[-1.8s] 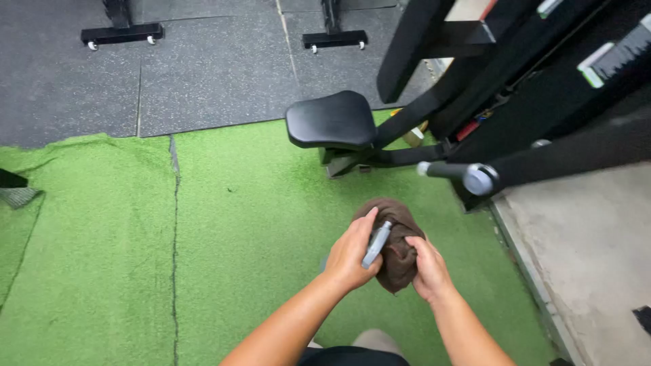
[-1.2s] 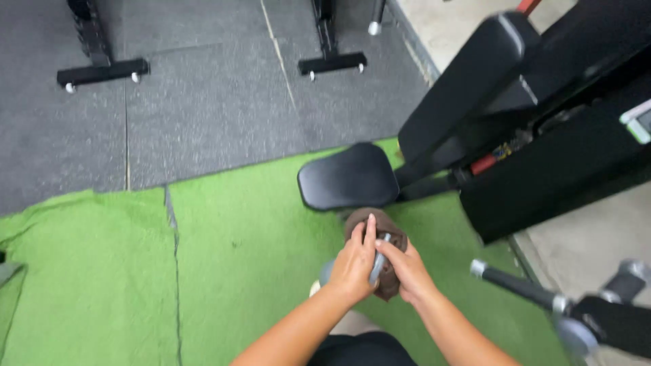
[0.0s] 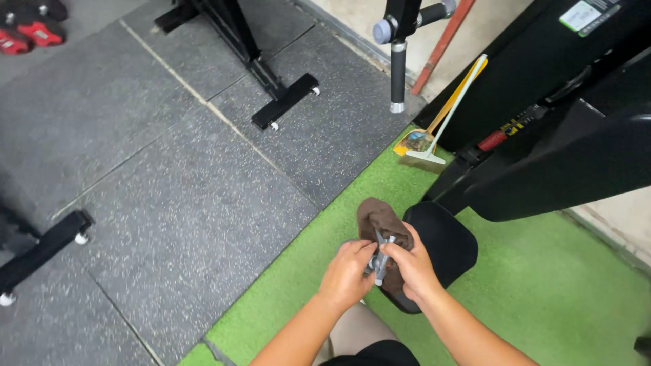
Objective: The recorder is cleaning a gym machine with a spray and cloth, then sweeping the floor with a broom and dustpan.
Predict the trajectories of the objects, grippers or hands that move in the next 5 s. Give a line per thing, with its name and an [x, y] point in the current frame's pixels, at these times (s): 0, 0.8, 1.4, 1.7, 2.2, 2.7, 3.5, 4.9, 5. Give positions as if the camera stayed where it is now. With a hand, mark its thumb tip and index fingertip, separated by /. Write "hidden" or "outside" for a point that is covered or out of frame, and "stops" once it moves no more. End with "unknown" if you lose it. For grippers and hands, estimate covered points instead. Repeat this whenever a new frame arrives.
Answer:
brown cloth: [390, 244] [391, 187] [430, 278] [415, 265] [404, 264] stops
grey spray bottle: [374, 262] [364, 211] [395, 265] [407, 251] [413, 241] [421, 246] stops
left hand: [372, 274]/[375, 245] [368, 204]/[376, 179] [405, 247]/[420, 242] [419, 237]/[429, 228] [379, 208]/[392, 195] [314, 75]/[320, 70] [364, 28]/[371, 25] [462, 46]/[464, 50] [463, 49]/[465, 52]
right hand: [384, 248]/[391, 222] [384, 186]/[401, 180] [429, 267]/[446, 274] [395, 252]/[416, 270] [409, 207]/[428, 203] [317, 83]/[333, 75] [415, 50]/[422, 57] [461, 66]/[459, 69] [469, 68]/[467, 71]

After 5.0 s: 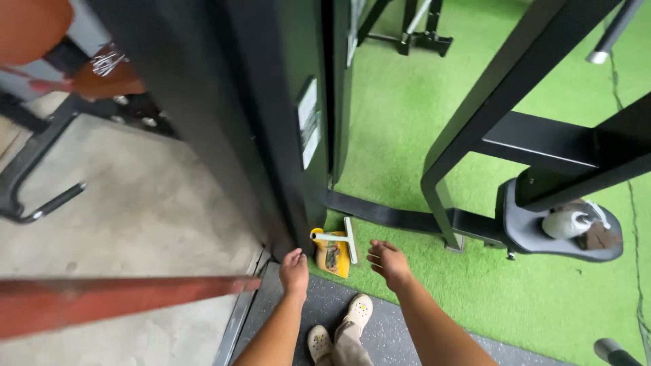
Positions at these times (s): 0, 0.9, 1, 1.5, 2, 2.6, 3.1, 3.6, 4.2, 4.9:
pale green broom: [339, 238] [351, 234] [352, 237] [370, 256] [398, 266] [483, 299] [372, 266] [459, 284] [429, 277] [391, 261]
yellow long-handled dustpan: [332, 254] [336, 241] [336, 241] [337, 247] [339, 246] [347, 236] [347, 235] stops
left hand: [303, 255]/[301, 249] [343, 234]/[344, 230] [348, 235]/[349, 228] [346, 240]/[336, 227] [337, 226]/[336, 224] [361, 219]/[353, 220] [364, 211]/[358, 220] [343, 199]/[337, 208] [355, 210]/[348, 216] [352, 211]/[349, 217]
right hand: [377, 242]/[371, 241] [343, 229]/[338, 235] [345, 232]/[342, 239] [373, 257]/[374, 262] [413, 306]/[412, 304] [491, 336]/[494, 339] [367, 293]/[374, 291] [445, 298]/[447, 304] [425, 304]/[431, 300] [403, 301]/[412, 288]

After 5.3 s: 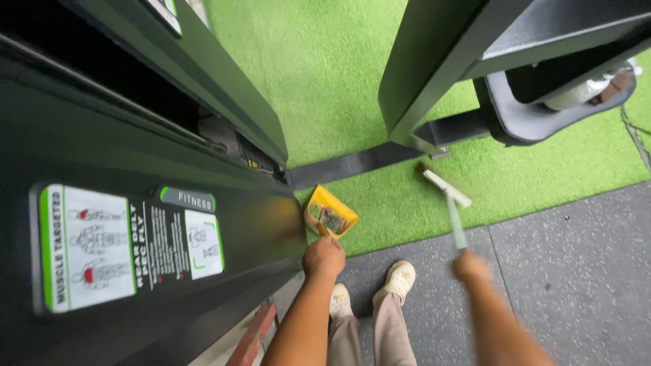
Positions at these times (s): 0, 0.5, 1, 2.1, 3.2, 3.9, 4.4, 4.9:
pale green broom: [455, 216] [430, 226] [363, 229] [445, 221] [496, 233] [478, 237] [461, 249] [387, 247]
yellow long-handled dustpan: [329, 215] [331, 214] [335, 215] [333, 218] [355, 231] stops
left hand: [334, 239]/[332, 244] [334, 239]/[332, 244] [338, 238]/[335, 244] [336, 239]/[335, 244] [342, 269]/[339, 263] [353, 271]/[348, 264] [348, 270]/[346, 263] [346, 271]/[345, 261]
right hand: [462, 257]/[466, 257] [481, 280]/[473, 262] [373, 277]/[378, 265] [483, 266]/[478, 259] [511, 278]/[512, 276] [484, 282]/[486, 285] [498, 299]/[496, 292] [429, 302]/[421, 290]

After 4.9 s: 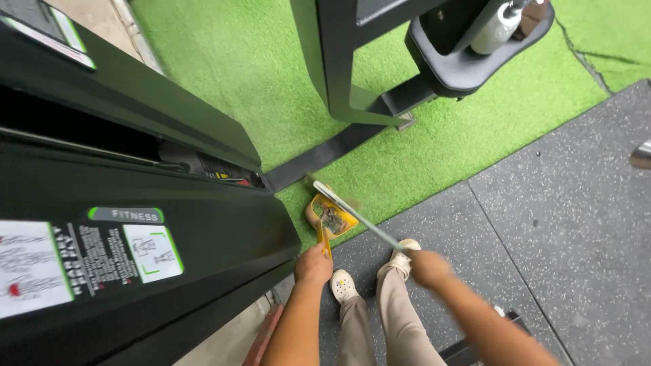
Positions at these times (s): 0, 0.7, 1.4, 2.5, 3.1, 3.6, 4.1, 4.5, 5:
pale green broom: [364, 222] [384, 230] [404, 208] [440, 185] [342, 210] [344, 241] [472, 247] [602, 254] outside
yellow long-handled dustpan: [330, 216] [328, 217] [326, 215] [312, 239] [316, 249] [323, 250] [402, 214] [529, 224] [608, 172]
left hand: [327, 253]/[325, 245] [329, 255]/[326, 248] [329, 256]/[326, 247] [312, 304]/[314, 301] [339, 284]/[341, 282] [347, 309]/[337, 293] [368, 300]/[363, 280] [460, 291]/[455, 268] [555, 217]/[547, 201]
right hand: [413, 263]/[405, 254] [432, 274]/[430, 267] [457, 244]/[454, 239] [484, 215]/[483, 206] [383, 217]/[383, 213] [392, 258]/[392, 249] [536, 337]/[534, 309] [607, 342]/[614, 320] outside

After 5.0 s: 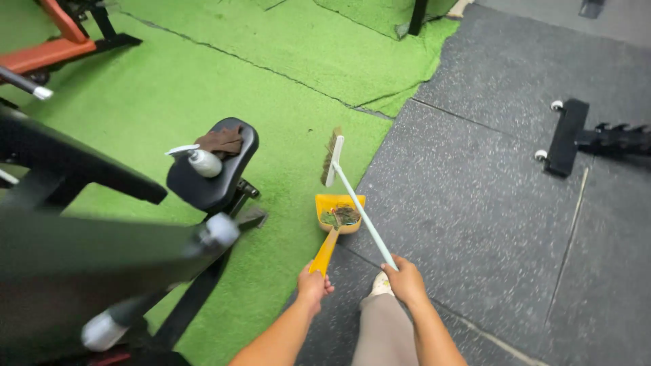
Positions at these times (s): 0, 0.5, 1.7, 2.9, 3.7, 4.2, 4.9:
pale green broom: [358, 205] [372, 133] [364, 99] [362, 132] [336, 169] [316, 120] [325, 139]
yellow long-handled dustpan: [339, 216] [329, 170] [310, 134] [313, 139] [291, 179] [287, 180] [283, 187]
left hand: [319, 272]/[316, 259] [321, 214]/[314, 205] [305, 150]/[302, 153] [317, 166]/[313, 163] [296, 206]/[292, 206] stops
right hand: [384, 264]/[390, 256] [411, 180]/[412, 175] [410, 107]/[408, 103] [405, 121]/[402, 120] [370, 166]/[369, 166] [342, 120]/[344, 120] [357, 143]/[360, 142]

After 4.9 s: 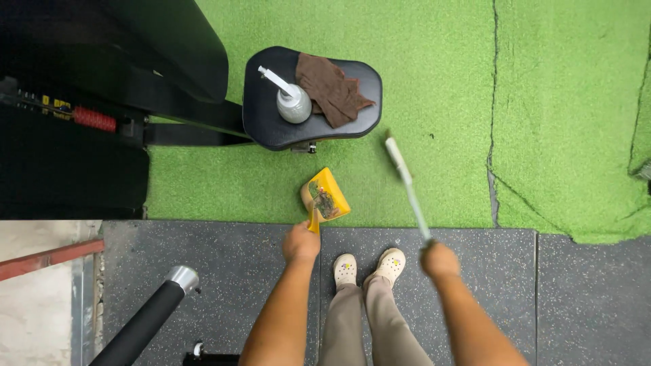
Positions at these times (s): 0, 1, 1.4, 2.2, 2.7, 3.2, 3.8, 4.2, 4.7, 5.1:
pale green broom: [413, 199] [403, 222] [436, 210] [458, 217] [393, 225] [439, 195] [433, 142] [419, 96] [376, 181] [417, 122]
yellow long-handled dustpan: [322, 198] [324, 199] [323, 198] [323, 198] [322, 197] [318, 195] [328, 165] [325, 170] [322, 168] [320, 170]
left hand: [312, 229]/[311, 222] [322, 233]/[321, 227] [321, 232]/[319, 227] [326, 229]/[324, 225] [331, 220]/[331, 222] [325, 204]/[324, 204] [313, 178]/[314, 182] [302, 205]/[300, 196] [318, 181]/[314, 190] [321, 195]/[316, 196]
right hand: [424, 248]/[428, 247] [417, 264]/[418, 263] [475, 267]/[475, 260] [495, 277]/[500, 262] [426, 277]/[433, 267] [473, 258]/[480, 261] [490, 193]/[495, 192] [460, 135]/[462, 121] [429, 214]/[424, 197] [448, 162]/[452, 152]

